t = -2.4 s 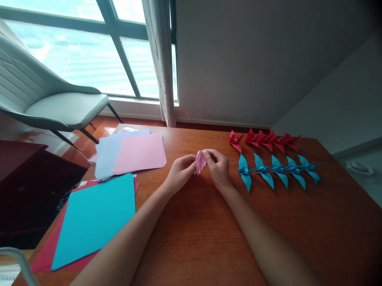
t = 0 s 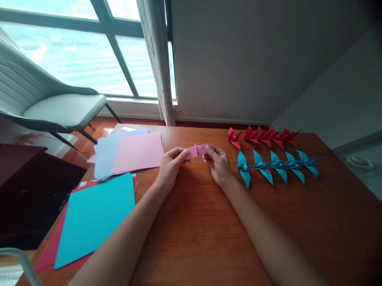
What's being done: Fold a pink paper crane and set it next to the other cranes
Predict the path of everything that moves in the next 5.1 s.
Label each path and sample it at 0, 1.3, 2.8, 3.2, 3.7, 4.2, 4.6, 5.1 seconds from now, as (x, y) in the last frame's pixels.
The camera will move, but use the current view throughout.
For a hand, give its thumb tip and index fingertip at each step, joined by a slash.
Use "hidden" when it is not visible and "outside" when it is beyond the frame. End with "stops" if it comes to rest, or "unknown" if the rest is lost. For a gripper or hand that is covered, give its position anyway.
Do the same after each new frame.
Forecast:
pink paper crane: (196, 151) (197, 159) (194, 154) (194, 156) (196, 157) (193, 155) stops
left hand: (191, 151)/(190, 155) (199, 156)/(200, 159) (192, 151)/(195, 154) (194, 151)/(197, 157) (202, 158)/(201, 158) (196, 156)/(197, 153) (194, 156)/(195, 156) (196, 154)/(192, 155)
right hand: (206, 146)/(205, 149) (198, 152)/(197, 153) (198, 158)/(196, 147) (198, 156)/(199, 150) (198, 154)/(200, 153) (197, 156)/(198, 155) (197, 157)/(196, 153) (194, 163)/(196, 146)

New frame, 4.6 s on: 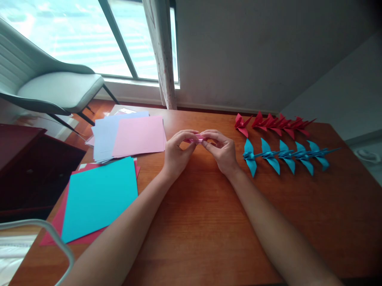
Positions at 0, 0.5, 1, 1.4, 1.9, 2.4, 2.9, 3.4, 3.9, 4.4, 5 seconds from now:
pink paper crane: (198, 138) (197, 138) (200, 141) (200, 141) (199, 140) (200, 139) (199, 139) (200, 140) (196, 149) (203, 149) (204, 149)
left hand: (199, 141)/(200, 141) (200, 139)/(196, 140) (201, 144)/(197, 141) (201, 143)/(197, 140) (201, 142)/(197, 140) (200, 142)/(196, 139) (202, 143)/(199, 140) (202, 141)/(200, 138) (202, 140)/(199, 141) (211, 148)/(203, 154) (208, 146)/(205, 150)
right hand: (201, 142)/(201, 138) (198, 148)/(201, 130) (198, 148)/(198, 134) (198, 147)/(203, 144) (199, 145)/(202, 144) (200, 143)/(206, 139) (201, 141)/(202, 140) (203, 140)/(203, 140) (200, 142)/(199, 143) (203, 139)/(204, 143) (206, 139)/(205, 144)

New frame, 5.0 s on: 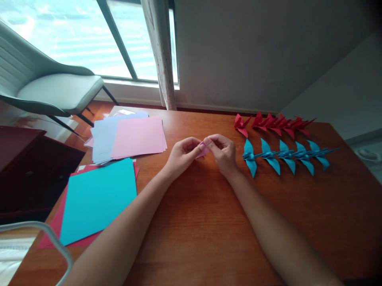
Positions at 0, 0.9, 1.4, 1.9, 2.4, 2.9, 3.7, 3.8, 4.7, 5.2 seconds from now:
pink paper crane: (204, 149) (205, 146) (206, 141) (196, 136) (196, 133) (189, 141) (203, 138) (204, 139) (201, 147) (196, 140)
left hand: (207, 146)/(205, 151) (206, 143)/(195, 155) (205, 142)/(201, 143) (199, 141)/(196, 142) (202, 141)/(196, 143) (185, 132)/(184, 134) (194, 136)/(197, 144) (194, 135)/(198, 144) (203, 147)/(203, 152) (195, 144)/(196, 147)
right hand: (205, 139)/(205, 145) (208, 136)/(210, 144) (211, 133)/(210, 139) (203, 137)/(202, 140) (198, 140)/(198, 144) (192, 148)/(194, 151) (211, 134)/(208, 135) (211, 133)/(208, 135) (204, 138)/(202, 137) (200, 142)/(195, 139)

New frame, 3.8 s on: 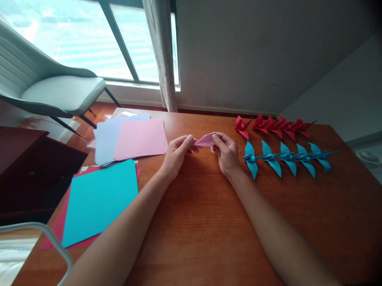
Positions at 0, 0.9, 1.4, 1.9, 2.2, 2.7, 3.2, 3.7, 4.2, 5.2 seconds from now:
pink paper crane: (205, 141) (203, 149) (198, 142) (198, 141) (197, 141) (206, 160) (212, 174) (219, 178) (219, 166) (219, 175)
left hand: (196, 137)/(199, 146) (205, 149)/(204, 154) (196, 146)/(197, 149) (196, 147)/(197, 147) (195, 147)/(197, 147) (204, 164)/(201, 170) (208, 176)/(207, 179) (215, 177)/(207, 187) (209, 170)/(205, 174) (209, 167)/(205, 172)
right hand: (213, 135)/(209, 137) (206, 140)/(203, 138) (202, 144)/(197, 141) (204, 149)/(195, 139) (204, 148)/(194, 139) (212, 167)/(204, 159) (215, 176)/(210, 175) (230, 171)/(228, 185) (237, 165)/(235, 171) (233, 166)/(229, 168)

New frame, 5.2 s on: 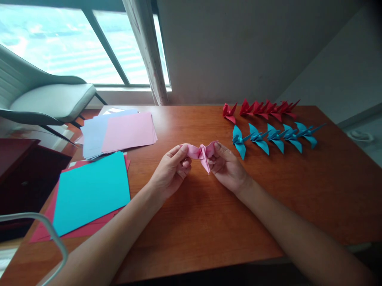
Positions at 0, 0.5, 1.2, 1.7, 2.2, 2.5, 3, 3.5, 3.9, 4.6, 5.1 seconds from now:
left hand: (191, 145)/(190, 153) (191, 146)/(189, 151) (195, 150)/(192, 148) (201, 158)/(198, 168) (199, 156)/(198, 166) (198, 154)/(200, 162) (199, 153)/(199, 161) (198, 159)/(195, 169) (197, 152)/(196, 160) (197, 155)/(195, 163) (199, 157)/(196, 166)
right hand: (215, 144)/(214, 148) (217, 143)/(216, 146) (213, 144)/(216, 138) (204, 157)/(205, 162) (214, 151)/(213, 162) (215, 148)/(214, 157) (214, 147)/(214, 158) (212, 155)/(213, 164) (212, 147)/(212, 155) (211, 150)/(210, 158) (214, 152)/(214, 162)

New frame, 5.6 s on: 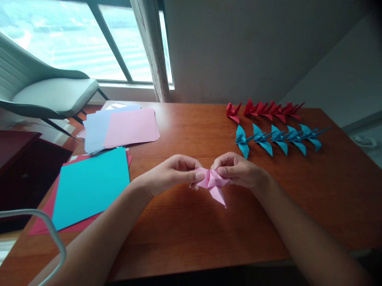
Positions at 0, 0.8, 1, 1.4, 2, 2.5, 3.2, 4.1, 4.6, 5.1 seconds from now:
pink paper crane: (211, 181) (207, 149) (206, 145) (208, 142) (205, 135) (205, 139) (207, 159) (208, 160) (204, 150) (206, 149)
left hand: (207, 175)/(202, 186) (198, 150)/(196, 161) (193, 148)/(192, 157) (189, 144)/(188, 155) (187, 138)/(188, 139) (187, 140)/(185, 141) (189, 150)/(190, 140) (196, 147)/(194, 145) (194, 142)/(194, 148) (204, 153)/(201, 163)
right hand: (218, 172)/(221, 180) (225, 144)/(224, 154) (232, 139)/(232, 151) (237, 134)/(234, 145) (227, 135)/(225, 136) (224, 138)/(225, 139) (219, 146)/(218, 140) (218, 147)/(217, 142) (220, 141)/(222, 139) (220, 144)/(215, 136)

